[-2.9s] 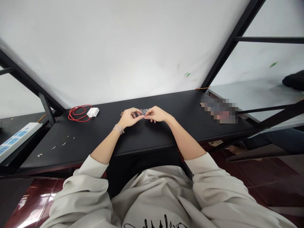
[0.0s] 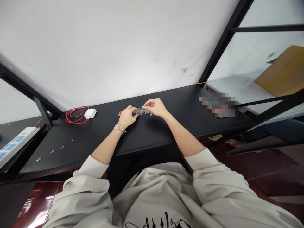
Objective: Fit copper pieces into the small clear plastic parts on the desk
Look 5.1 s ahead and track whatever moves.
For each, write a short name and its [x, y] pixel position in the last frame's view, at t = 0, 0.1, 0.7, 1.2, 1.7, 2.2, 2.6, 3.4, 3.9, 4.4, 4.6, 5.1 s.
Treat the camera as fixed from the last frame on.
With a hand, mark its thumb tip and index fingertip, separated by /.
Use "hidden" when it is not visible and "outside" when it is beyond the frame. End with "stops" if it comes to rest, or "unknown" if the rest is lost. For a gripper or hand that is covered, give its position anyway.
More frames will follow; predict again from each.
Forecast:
small copper piece: hidden hidden [139, 111] [136, 109] [120, 112] hidden hidden hidden hidden hidden hidden hidden
left hand: [137, 115]/[138, 112] [137, 115]/[138, 112] [140, 114]/[138, 110] [135, 109]/[133, 109] [121, 112]/[120, 112] [122, 115]/[123, 115] [123, 116]/[120, 111] [123, 117]/[123, 112] [121, 117]/[122, 112] [140, 116]/[136, 109] [142, 116]/[139, 110] [142, 116]/[139, 110]
right hand: [140, 108]/[144, 107] [140, 108]/[144, 107] [140, 111]/[142, 109] [137, 110]/[137, 109] [139, 109]/[139, 106] [138, 109]/[139, 107] [138, 109]/[139, 107] [138, 109]/[139, 107] [151, 101]/[150, 102] [150, 96]/[145, 100] [148, 97]/[143, 101] [144, 99]/[140, 104]

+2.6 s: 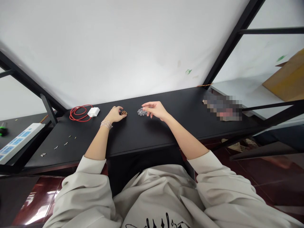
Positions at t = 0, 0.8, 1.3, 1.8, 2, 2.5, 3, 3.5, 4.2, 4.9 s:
left hand: [125, 116]/[123, 110] [126, 116]/[125, 112] [124, 117]/[124, 111] [143, 116]/[139, 109] [145, 116]/[142, 110] [144, 116]/[141, 110] [141, 118]/[142, 111] [136, 119]/[139, 114] [138, 117]/[138, 115] [137, 115]/[138, 115]
right hand: [141, 109]/[142, 107] [141, 109]/[142, 107] [154, 102]/[153, 102] [154, 97]/[148, 101] [151, 97]/[146, 102] [147, 99]/[143, 104] [137, 113]/[137, 108] [137, 116]/[135, 108] [146, 101]/[142, 101] [150, 106]/[150, 107]

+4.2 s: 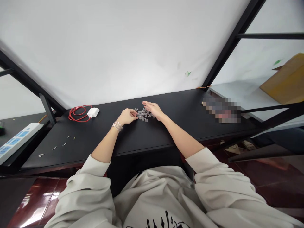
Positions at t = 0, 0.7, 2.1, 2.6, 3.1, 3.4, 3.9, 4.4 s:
right hand: [146, 102]/[141, 102] [150, 107]/[150, 108] [157, 107]/[153, 105] [154, 106]/[153, 104] [155, 107]/[155, 105] [154, 108]/[155, 105] [155, 107]/[155, 104] [144, 106]/[142, 107]

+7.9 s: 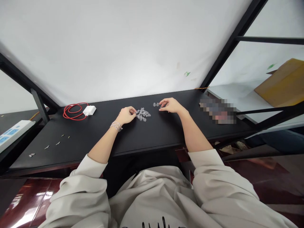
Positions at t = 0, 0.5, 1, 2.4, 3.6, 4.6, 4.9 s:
small clear plastic part: hidden [147, 115] [156, 102] [165, 103] stops
small clear plastic part: hidden hidden hidden hidden [140, 112] [158, 119] [158, 119]
left hand: [135, 115]/[136, 113] [135, 115]/[136, 113] [135, 115]/[136, 114] [135, 116]/[136, 114] [141, 113]/[138, 112] [141, 117]/[142, 116] [143, 119]/[143, 117]
right hand: [159, 110]/[159, 106] [148, 117]/[147, 116] [156, 102]/[155, 102] [166, 105]/[164, 101] [140, 112]/[138, 111] [158, 117]/[157, 118] [143, 122]/[144, 120]

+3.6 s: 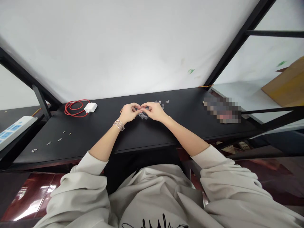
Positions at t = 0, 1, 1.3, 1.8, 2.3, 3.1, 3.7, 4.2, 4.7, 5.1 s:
small clear plastic part: [141, 110] [160, 117] stops
small clear plastic part: hidden hidden [146, 117] [167, 114] [164, 117] stops
small clear plastic part: hidden hidden hidden hidden hidden [151, 116] [171, 123] stops
small clear plastic part: hidden hidden hidden hidden hidden hidden hidden hidden [153, 119] [169, 108]
left hand: [142, 111]/[140, 110] [142, 114]/[143, 114] [145, 117]/[144, 115] [144, 118]/[144, 116] [143, 115]/[143, 116] [147, 114]/[146, 115] [142, 117]/[142, 116] [142, 119]/[143, 117] [151, 123]/[151, 117] [151, 121]/[149, 118]
right hand: [141, 110]/[140, 109] [160, 115]/[159, 116] [145, 120]/[146, 118] [167, 114]/[168, 112] [166, 111]/[167, 115] [151, 117]/[152, 116] [171, 125]/[172, 124] [169, 126]/[171, 122] [155, 124]/[151, 118] [170, 108]/[171, 106]

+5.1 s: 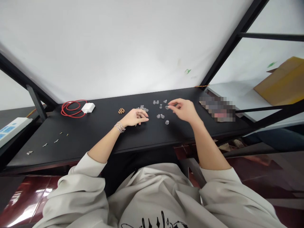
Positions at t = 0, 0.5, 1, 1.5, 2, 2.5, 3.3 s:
left hand: [149, 121]/[147, 118] [140, 113]/[139, 110] [139, 115]/[139, 113] [138, 114]/[140, 112] [139, 114]/[140, 112] [137, 114]/[139, 113] [149, 116]/[146, 113]
right hand: [168, 107]/[169, 106] [170, 103]/[169, 102] [156, 103]/[155, 103] [148, 114]/[147, 111] [164, 107]/[163, 107] [171, 113]/[171, 112] [156, 116]/[154, 111]

